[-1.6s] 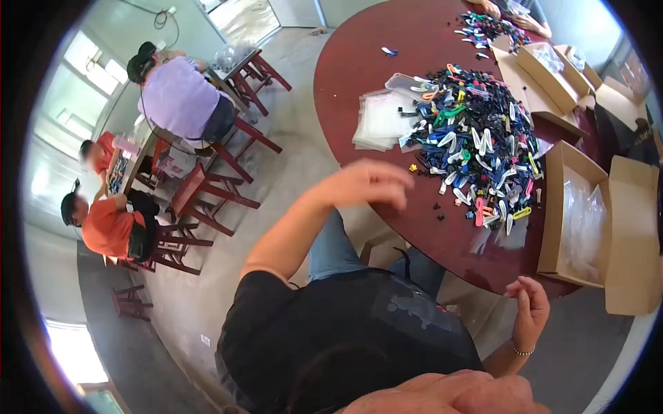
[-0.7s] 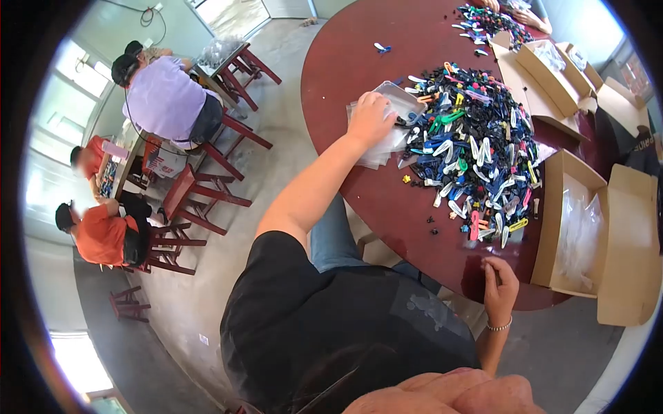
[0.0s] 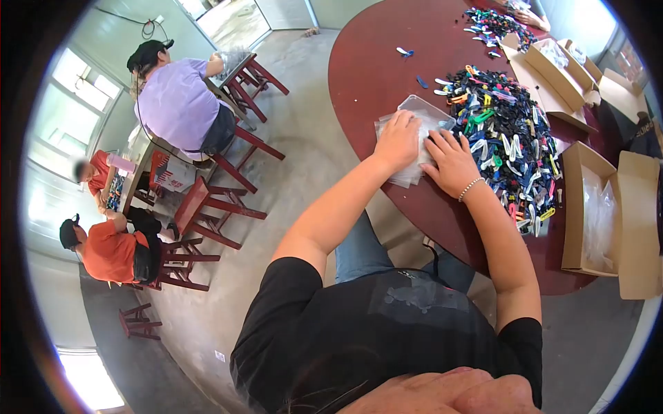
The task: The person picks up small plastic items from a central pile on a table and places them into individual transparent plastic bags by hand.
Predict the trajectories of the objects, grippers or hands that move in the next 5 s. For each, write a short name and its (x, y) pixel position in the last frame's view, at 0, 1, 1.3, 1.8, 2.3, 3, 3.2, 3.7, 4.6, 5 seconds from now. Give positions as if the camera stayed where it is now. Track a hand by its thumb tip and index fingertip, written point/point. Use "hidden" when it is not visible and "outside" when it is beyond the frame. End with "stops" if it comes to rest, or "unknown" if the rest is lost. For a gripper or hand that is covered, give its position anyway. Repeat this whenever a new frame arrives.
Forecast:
stack of clear plastic bags: (412, 153) (410, 145) (405, 141) (399, 142) (403, 143) (412, 149) stops
clear plastic tray: (427, 113) (404, 105) (398, 97) (394, 95) (399, 96) (414, 107) (414, 107) (415, 102) (415, 98) (421, 106)
left hand: (416, 134)/(419, 122) (404, 132)/(405, 118) (406, 136)/(404, 118) (408, 135)/(406, 114) (412, 135)/(407, 115) stops
right hand: (426, 165)/(427, 140) (466, 141)/(469, 143) (426, 70)/(427, 67) (407, 63)/(406, 60) (414, 82)/(412, 73) (485, 114)/(489, 111) (501, 123)/(505, 121) (527, 101)/(531, 100) (503, 90)/(514, 94) (528, 129)/(537, 124)

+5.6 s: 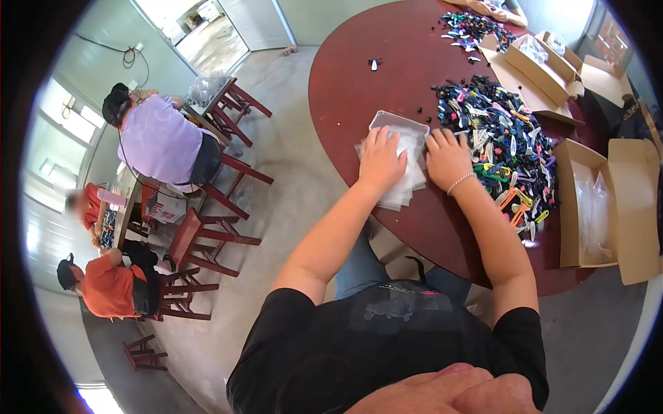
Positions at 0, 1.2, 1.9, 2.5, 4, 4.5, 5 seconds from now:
stack of clear plastic bags: (401, 173) (391, 174) (396, 175) (401, 173) (391, 185) stops
clear plastic tray: (400, 128) (394, 127) (399, 129) (408, 126) (407, 120) (356, 83) (389, 104)
bundle of clear plastic bags: (593, 215) (593, 215) (593, 215) (587, 205) (627, 190) (475, 78) (407, 139)
left hand: (404, 153)/(396, 134) (391, 144)/(392, 131) (397, 151)/(392, 136) (401, 157)/(400, 141) (397, 137)/(399, 130) (349, 102)/(346, 99) (383, 127)/(381, 123)
right hand: (431, 153)/(432, 144) (472, 141)/(471, 137) (426, 186)/(429, 165) (583, 224)/(608, 216) (631, 200)/(636, 197) (496, 111)/(489, 84) (402, 178)/(388, 145)

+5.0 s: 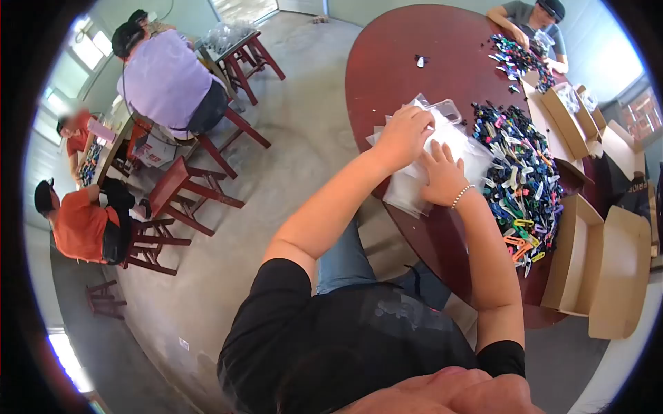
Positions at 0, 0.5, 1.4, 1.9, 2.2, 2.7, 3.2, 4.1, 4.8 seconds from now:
bundle of clear plastic bags: (445, 150) (443, 154) (439, 152) (437, 151) (433, 147) (438, 152) (437, 152) (426, 144) (426, 144)
small bunch of clear bags: (570, 259) (570, 259) (560, 293) (606, 252) (529, 169) (480, 161) hidden hidden hidden
single clear plastic bag: hidden hidden hidden hidden hidden hidden (496, 186) (530, 178) (494, 228)
left hand: (430, 132)/(429, 127) (429, 148)/(427, 142) unknown
right hand: (429, 186)/(422, 149) (589, 241)/(593, 235) (564, 302)/(568, 300) (601, 268)/(605, 260) (533, 191)/(532, 176) (493, 168)/(501, 161) (518, 204)/(523, 197) (535, 206)/(536, 199) (509, 225)/(514, 213)

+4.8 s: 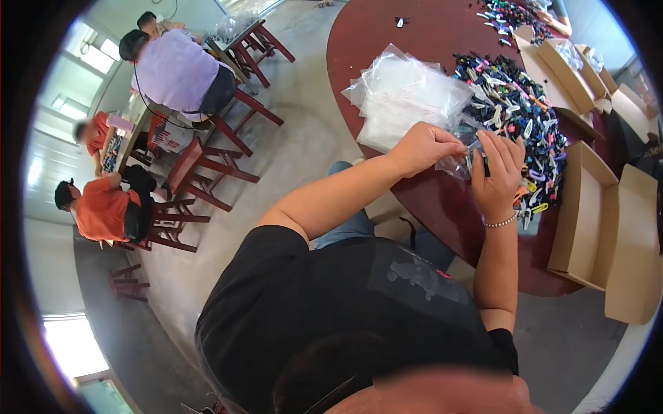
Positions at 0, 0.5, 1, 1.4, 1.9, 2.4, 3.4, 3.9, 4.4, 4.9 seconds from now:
single clear plastic bag: (463, 153) (468, 156) (469, 162) (465, 169) (468, 171) (493, 168) (479, 161) (477, 137) (481, 144) (487, 152)
left hand: (459, 148)/(463, 152) (445, 172)/(455, 166) (448, 166)/(453, 167) (448, 167)/(451, 171) (453, 204)/(471, 180) (475, 195)/(492, 183) (476, 183)/(490, 171) (478, 159)/(490, 146) (480, 163)/(492, 149) (481, 170)/(492, 159)
right hand: (480, 150)/(480, 133) (469, 162)/(473, 160) (477, 162)/(480, 163) (481, 163)/(481, 163) (458, 185)/(460, 185) (475, 173)/(482, 173) (471, 176)/(482, 173) (568, 193)/(570, 184) (548, 219)/(558, 208) (539, 213)/(550, 205)

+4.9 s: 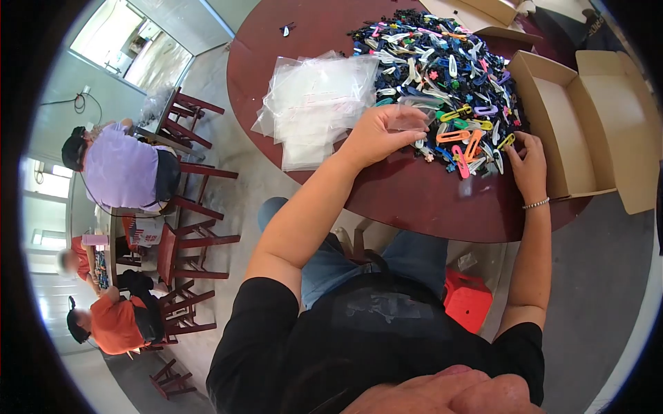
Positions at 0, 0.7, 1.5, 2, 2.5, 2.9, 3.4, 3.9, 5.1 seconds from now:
single clear plastic bag: (412, 114) (413, 118) (414, 123) (418, 119) (405, 104) (393, 91) (391, 93) stops
yellow snap hair clip: (506, 142) (481, 135) (479, 125) (441, 108) (394, 121) (385, 108) (386, 110) (378, 113) (378, 109)
yellow snap hair clip: (455, 114) (455, 114) (455, 114) (449, 122) (404, 119) (394, 103) (395, 105) (389, 108) (388, 105)
small beige flower clip: hidden hidden hidden hidden hidden hidden (424, 153) (424, 153) (419, 173)
right hand: (508, 148)/(517, 133) (488, 127)/(489, 122) (491, 127)/(491, 120) (471, 105)/(467, 90) (439, 92)/(432, 81) (470, 110)/(466, 105) (436, 129)/(429, 118) (457, 125)/(452, 115) (432, 178)/(419, 165)

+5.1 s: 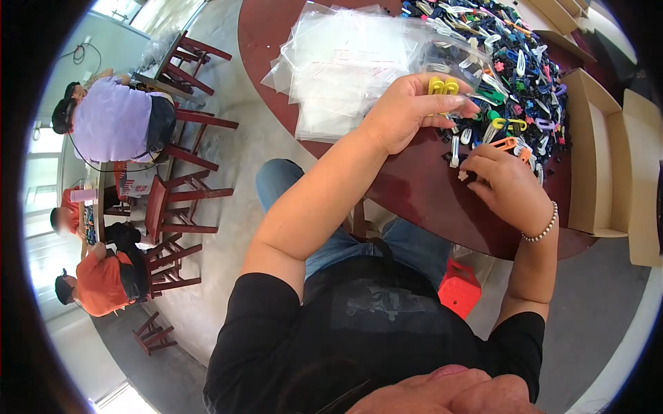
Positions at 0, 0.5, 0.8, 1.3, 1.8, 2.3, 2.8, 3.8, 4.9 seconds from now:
single clear plastic bag: (452, 70) (449, 67) (453, 70) (459, 74) (461, 74) (462, 77) (469, 93) (472, 111) (616, 219)
yellow snap hair clip: (436, 89) (434, 84) (438, 89) (440, 93) (440, 93) (443, 95) (448, 102) (456, 117) (616, 215)
yellow snap hair clip: (451, 89) (452, 83) (455, 91) (458, 95) (459, 96) (463, 97) (467, 105) (464, 121) (615, 220)
small blue flower clip: hidden hidden (489, 174) (489, 174) (481, 177) (432, 182) (495, 129) hidden hidden
left hand: (458, 98)/(466, 89) (454, 96)/(464, 87) (460, 103)/(467, 92) (465, 109)/(472, 98) (465, 109)/(472, 98) (466, 110)/(475, 102) (469, 127)/(479, 108) (470, 146)/(493, 109) unknown
right hand: (476, 184)/(466, 166) (466, 166)/(450, 160) (514, 159)/(503, 148) (498, 185)/(495, 168) (496, 181)/(491, 169) (438, 190)/(432, 166) (500, 135)/(497, 111) (493, 117)/(494, 102) (635, 221)/(632, 224)

